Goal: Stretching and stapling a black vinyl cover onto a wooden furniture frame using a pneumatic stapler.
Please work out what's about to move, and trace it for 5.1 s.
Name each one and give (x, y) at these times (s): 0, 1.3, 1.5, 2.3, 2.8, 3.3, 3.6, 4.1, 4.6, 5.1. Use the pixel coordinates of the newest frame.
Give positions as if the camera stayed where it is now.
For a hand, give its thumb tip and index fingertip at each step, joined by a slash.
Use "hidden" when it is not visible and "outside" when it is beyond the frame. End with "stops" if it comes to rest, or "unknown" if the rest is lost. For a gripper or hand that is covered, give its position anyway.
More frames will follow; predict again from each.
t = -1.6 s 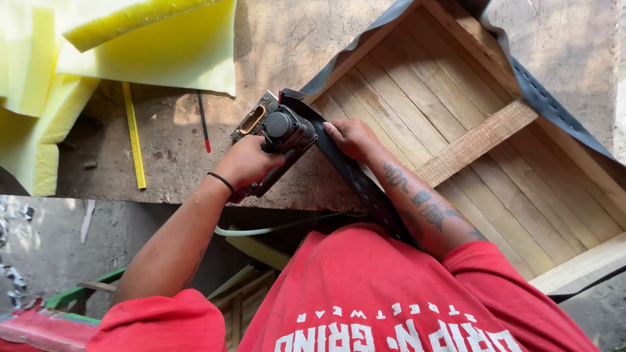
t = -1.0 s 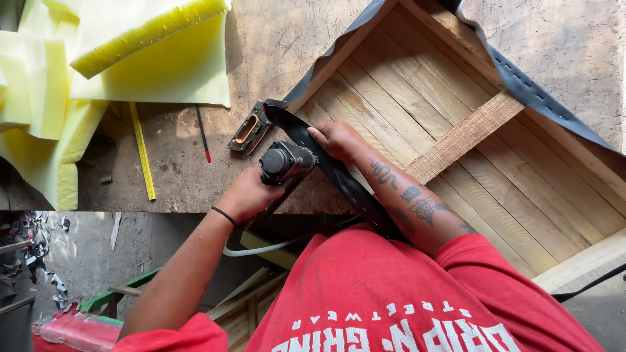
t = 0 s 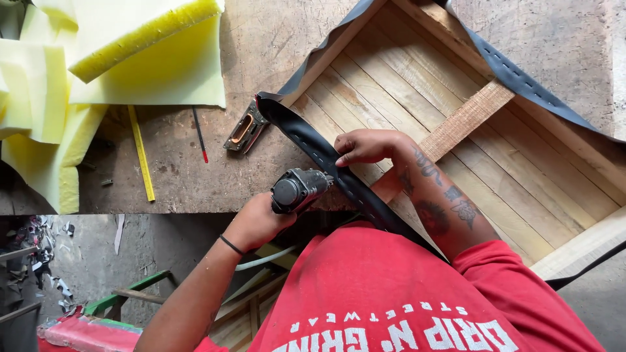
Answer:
pneumatic stapler: (296, 194) (250, 190) (256, 181) (280, 183) (280, 183) (280, 183) (280, 183) (280, 183) (260, 180) (219, 157)
wooden frame with black vinyl cover: (452, 137) (445, 142) (435, 146) (365, 143) (356, 119) (351, 118) (360, 126) (376, 140) (403, 138) (418, 144)
left hand: (294, 214)/(291, 216) (258, 202)/(247, 188) (270, 198)/(250, 176) (281, 112)/(286, 105) (279, 102)/(285, 109) (287, 94)/(301, 88) (304, 98)/(311, 67) (277, 94)/(284, 76) (265, 205)/(252, 174) (206, 172)/(200, 170)
right hand: (337, 165)/(340, 168) (337, 163)/(341, 165) (327, 158)/(324, 148) (270, 118)/(267, 112) (285, 112)/(292, 118) (288, 102)/(297, 123) (285, 102)/(297, 116) (289, 108)/(297, 121) (283, 104)/(290, 116) (284, 108)/(289, 118)

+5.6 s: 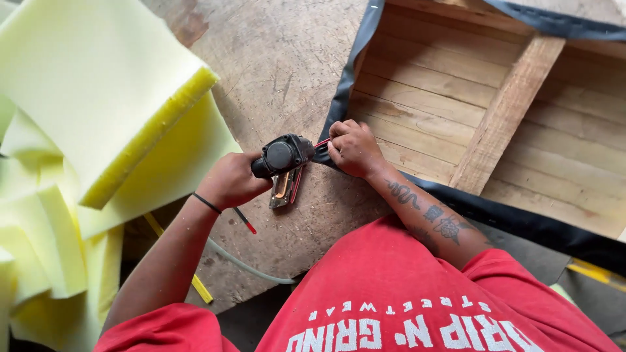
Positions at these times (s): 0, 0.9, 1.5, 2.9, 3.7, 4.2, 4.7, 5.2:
pneumatic stapler: (282, 159) (289, 154) (281, 192) (300, 186) (323, 199) (302, 214) (321, 222) (322, 229)
wooden frame with black vinyl cover: (504, 117) (505, 117) (500, 118) (494, 117) (487, 117) (493, 116) (500, 121) (502, 109)
left hand: (274, 181)/(265, 174) (285, 174)/(277, 166) (281, 209)/(278, 217) (303, 204)/(301, 213) (321, 223)/(322, 230) (304, 246)/(294, 214) (318, 218)/(316, 208) (328, 138)/(322, 117)
right hand: (326, 144)/(335, 152) (323, 143)/(333, 152) (319, 140)/(329, 150) (318, 133)/(331, 146) (317, 130)/(329, 145) (324, 121)/(334, 138) outside outside

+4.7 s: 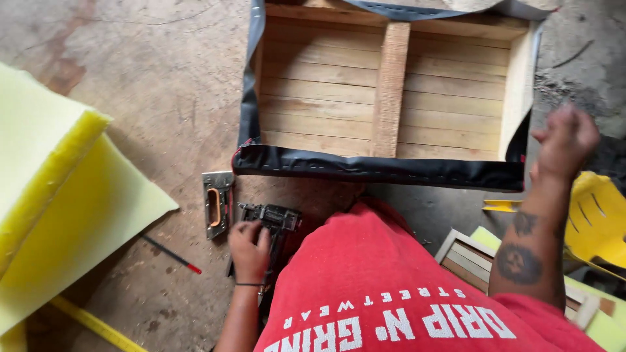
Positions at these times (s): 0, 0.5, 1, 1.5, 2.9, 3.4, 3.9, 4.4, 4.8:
pneumatic stapler: (268, 233) (256, 246) stops
wooden frame with black vinyl cover: (389, 96) (387, 85) (368, 35) (378, 40) (418, 57) (435, 22) (441, 9) (465, 10) (425, 35)
left hand: (264, 230)/(259, 222) (248, 148)/(236, 130) (301, 153)/(275, 152) (375, 185)/(363, 171) (326, 80)/(339, 28) (355, 119)/(350, 95) (321, 65)/(313, 65) outside outside
right hand: (567, 107)/(554, 119) (560, 162)/(538, 142) (546, 4)/outside outside (525, 115)/(552, 99) outside (454, 74)/(447, 47) outside outside

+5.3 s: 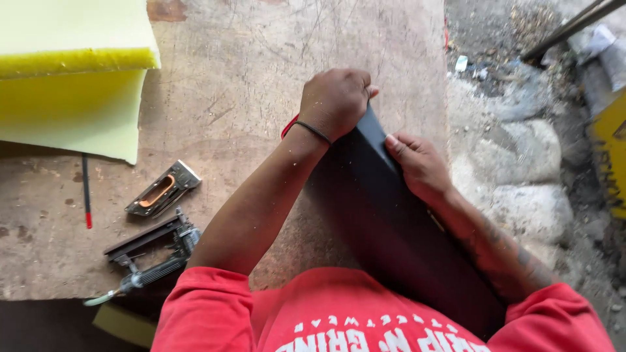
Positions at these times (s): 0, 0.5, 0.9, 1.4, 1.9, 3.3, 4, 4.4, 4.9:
pneumatic stapler: (155, 254) (155, 254) (155, 254) (155, 254) (155, 254) (149, 310) (163, 319) (180, 337) outside
wooden frame with black vinyl cover: (401, 215) (405, 221) (400, 207) (403, 217) (388, 231) (335, 296) (340, 289) stops
left hand: (373, 88)/(361, 99) (355, 78)/(363, 66) (381, 226)/(375, 190) (381, 109)/(368, 116) (322, 119)/(325, 113) (156, 323)/(145, 320) (162, 339)/(151, 336) outside outside
right hand: (388, 138)/(380, 155) (385, 134)/(385, 152) (393, 132)/(395, 151) (387, 136)/(381, 147) (372, 149)/(363, 160) (213, 274)/(224, 277) (210, 279)/(222, 277) stops

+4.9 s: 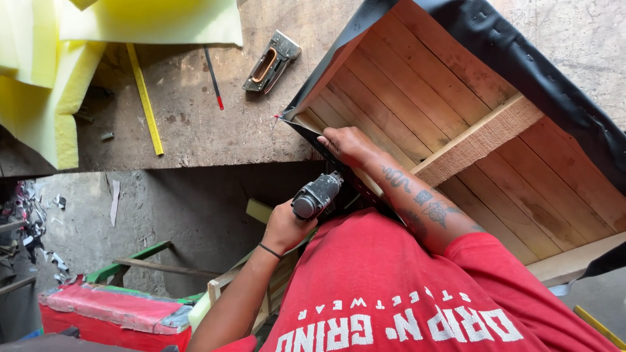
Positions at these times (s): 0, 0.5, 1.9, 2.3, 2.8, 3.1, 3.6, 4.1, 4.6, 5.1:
pneumatic stapler: (315, 198) (316, 212) (237, 122) (237, 122) (245, 123) (243, 118) (260, 124) (262, 117) (260, 130) (277, 147)
wooden frame with black vinyl cover: (471, 145) (474, 142) (392, 123) (404, 127) (423, 137) (440, 142) (453, 149) (458, 150) (463, 150) (465, 146)
left hand: (318, 217)/(305, 215) (318, 233)/(306, 226) (299, 116)/(302, 118) (303, 101)/(294, 76) (266, 144)/(244, 112) (246, 137)/(238, 126) (254, 138)/(243, 134) (259, 132)/(248, 131) (257, 144)/(247, 144) (270, 165)/(262, 164)
right hand: (320, 140)/(331, 142) (322, 142)/(333, 143) (298, 129)/(318, 131) (300, 104)/(315, 123) (302, 97)/(316, 117) (299, 93)/(315, 112) stops

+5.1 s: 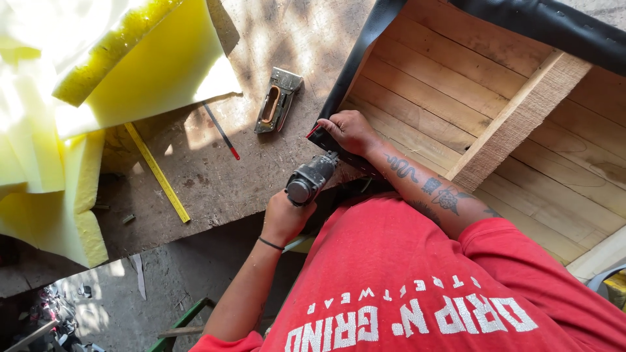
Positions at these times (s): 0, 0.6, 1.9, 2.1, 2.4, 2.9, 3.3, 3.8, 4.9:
pneumatic stapler: (310, 181) (269, 179) (279, 173) (279, 173) (279, 173) (279, 173) (279, 173) (279, 173) hidden
wooden frame with black vinyl cover: (511, 125) (503, 123) (475, 110) (488, 118) (506, 127) (516, 93) outside outside outside
left hand: (311, 201)/(303, 203) (277, 203)/(262, 180) (349, 123)/(348, 83) (340, 117)/(342, 76) (372, 82)/(367, 48) (342, 52)/(336, 49) outside (413, 93)/(442, 61) outside
right hand: (318, 119)/(335, 133) (338, 105)/(341, 126) (616, 128)/(567, 138) outside outside outside outside (447, 140)/(475, 102) outside

